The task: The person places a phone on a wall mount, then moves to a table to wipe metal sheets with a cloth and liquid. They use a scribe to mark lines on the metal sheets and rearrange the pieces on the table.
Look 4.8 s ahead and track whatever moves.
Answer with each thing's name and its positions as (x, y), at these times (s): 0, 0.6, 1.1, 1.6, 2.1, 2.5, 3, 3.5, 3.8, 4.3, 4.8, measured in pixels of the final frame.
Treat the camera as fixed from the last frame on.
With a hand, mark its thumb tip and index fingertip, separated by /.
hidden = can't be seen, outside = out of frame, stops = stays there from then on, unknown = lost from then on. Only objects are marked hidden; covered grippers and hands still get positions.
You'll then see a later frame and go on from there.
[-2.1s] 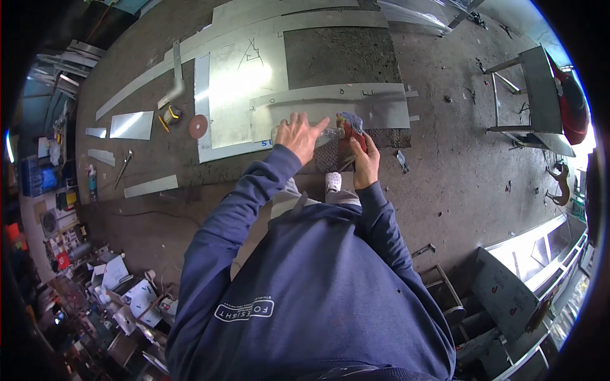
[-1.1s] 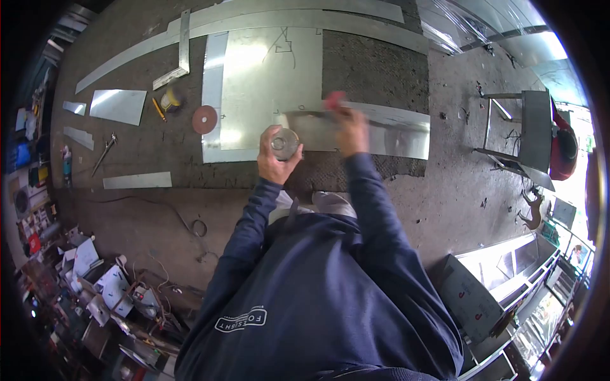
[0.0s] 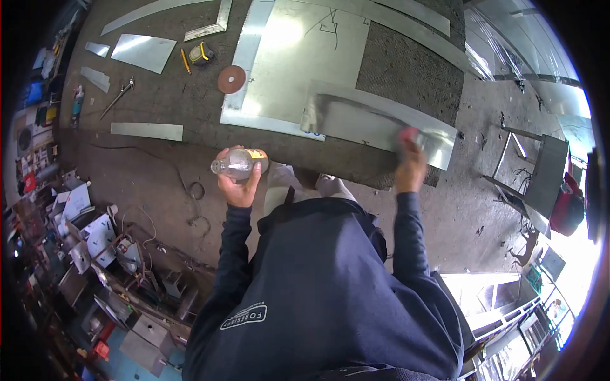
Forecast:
red and purple cloth pad: (409, 138) (370, 132) (350, 110) (319, 113) (312, 26) (313, 20) stops
clear bottle with yellow label: (240, 164) (252, 168) (236, 177) (204, 146) (174, 109) (185, 109) (264, 64) (410, 80) stops
left hand: (258, 163)/(228, 147) (269, 167)/(238, 151) (252, 174)/(219, 162) (217, 144)/(189, 135) (186, 105)/(164, 98) (199, 108)/(176, 94) (219, 100)/(205, 70) (203, 144)/(192, 129) (215, 169)/(206, 157) (204, 186)/(195, 178) (142, 148)/(137, 144)
right hand: (405, 155)/(403, 139) (380, 154)/(376, 140) (359, 132)/(353, 114) (312, 127)/(294, 113) (249, 16)/outside (204, 88)/(198, 73) (260, 74)/(271, 46) (400, 71)/(424, 65) (400, 71)/(428, 65) (377, 109)/(398, 100) (199, 109)/(198, 88)

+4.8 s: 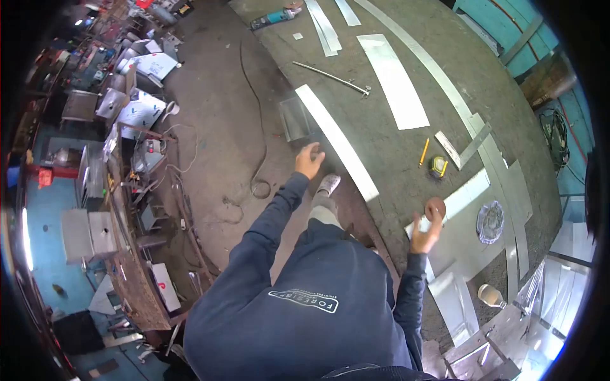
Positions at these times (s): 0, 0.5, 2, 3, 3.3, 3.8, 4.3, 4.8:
short shiny metal strip: (347, 11) (347, 11) (347, 11) (347, 11) (347, 11) (339, 6) (332, 6) (342, 4)
left hand: (324, 153)/(320, 142) (307, 97)/(315, 82) (321, 15)/(336, 19) (323, 40)/(335, 40) (339, 29)/(351, 24) (337, 26)/(353, 22) (327, 29)/(343, 22) (352, 30)/(367, 23)
right hand: (416, 213)/(433, 204) (356, 189)/(370, 165) (381, 154)/(396, 155) (382, 157)/(395, 157) stops

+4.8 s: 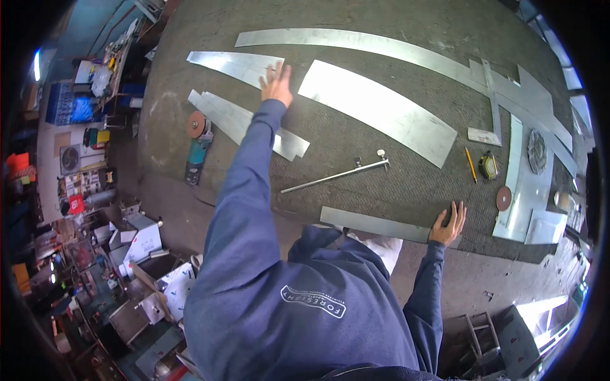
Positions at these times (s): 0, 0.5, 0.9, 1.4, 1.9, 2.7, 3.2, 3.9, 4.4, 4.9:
wide rectangular metal sheet: (546, 228) (546, 228) (546, 228) (546, 228) (546, 228) (547, 230) (545, 227) (478, 235) (423, 223) (448, 192)
short shiny metal strip: (234, 68) (244, 75) (244, 75) (244, 75) (244, 75) (244, 75) (244, 75) (244, 75) (244, 75) hidden
short shiny metal strip: (241, 59) (255, 64) (255, 64) (255, 64) (255, 64) (255, 64) (255, 64) (255, 64) (255, 64) hidden
left hand: (281, 89)/(285, 64) (384, 127)/(387, 114) (397, 117)/(401, 102) (374, 240)/(396, 230) (388, 249)/(395, 228) (423, 232)/(428, 216) (418, 243)/(421, 226) (437, 242)/(435, 228) (369, 237)/(368, 223) (374, 228)/(370, 229)
right hand: (446, 209)/(455, 200) (448, 210)/(456, 202) (448, 210)/(457, 203) (449, 213)/(457, 206) (511, 237)/(524, 236) (533, 228)/(533, 243) (527, 228)/(528, 232) (444, 252)/(439, 246) (444, 219)/(453, 201) (472, 186)/(474, 183)

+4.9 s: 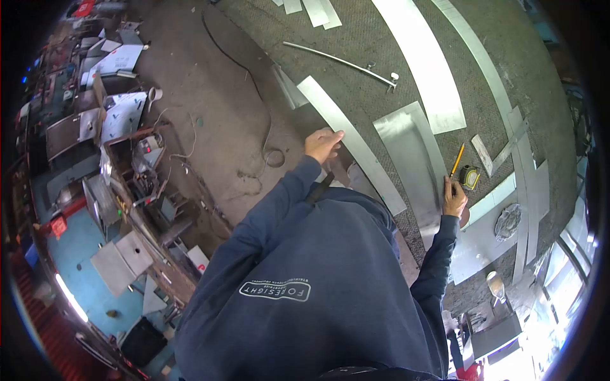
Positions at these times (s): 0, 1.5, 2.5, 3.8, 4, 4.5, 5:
wide rectangular metal sheet: (419, 169) (419, 174) (419, 174) (372, 152) (372, 157) stops
narrow straight metal strip: (355, 143) (370, 105) (435, 71) stops
metal scribing gauge rod: (341, 62) (341, 62) (342, 66) (304, 230) (302, 238) (293, 193) (277, 143)
left hand: (340, 129)/(334, 132) (367, 111)/(365, 104) (362, 71)/(368, 62) (290, 226)/(309, 219) (286, 237)/(304, 225) (283, 177)/(287, 159) (299, 127)/(295, 118)
right hand: (446, 177)/(449, 179) (395, 183)/(414, 158) (418, 192)/(452, 168) (378, 150)/(390, 135) (378, 156)/(387, 134) (375, 164)/(379, 140) (376, 162)/(380, 138)

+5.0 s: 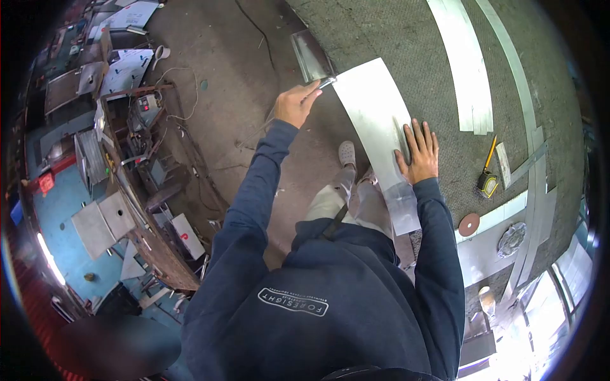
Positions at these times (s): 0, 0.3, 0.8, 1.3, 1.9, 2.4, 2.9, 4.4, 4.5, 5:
wide rectangular metal sheet: (383, 141) (383, 141) (383, 141) (383, 141) (383, 141) (383, 141) (383, 141) (398, 167) (401, 170) (401, 144)
metal scribing gauge rod: (289, 107) (285, 110) (295, 105) (361, 233) (288, 112) (332, 172) (363, 253) (352, 271) (327, 274) (287, 249)
left hand: (320, 91)/(316, 80) (317, 86)/(314, 79) (320, 87)/(317, 79) (378, 218)/(379, 209) (320, 85)/(313, 79) (357, 154)/(349, 146) (381, 237)/(383, 229) (380, 261)/(383, 255) (353, 252)/(353, 245) (301, 235)/(303, 229)

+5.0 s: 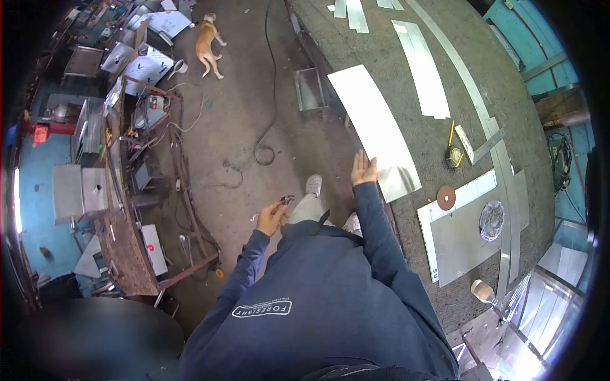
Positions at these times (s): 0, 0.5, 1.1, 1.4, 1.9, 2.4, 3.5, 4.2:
wide rectangular metal sheet: (377, 130) (461, 138) (357, 118) (356, 116) (357, 122) stops
metal scribing gauge rod: (270, 213) (252, 158) (268, 153) (281, 109) (282, 89) (310, 113) (293, 76) (355, 233)
left hand: (285, 204)/(287, 202) (267, 150)/(269, 149) (281, 141)/(280, 141) (297, 97)/(295, 95) (307, 72)/(306, 71) (329, 104)/(329, 99) (311, 69)/(310, 67) (372, 230)/(377, 225)
right hand: (379, 153)/(369, 150) (492, 159)/(490, 157) (356, 82)/(359, 74) (358, 107)/(357, 89) (358, 112)/(358, 92) (359, 111)/(359, 91) stops

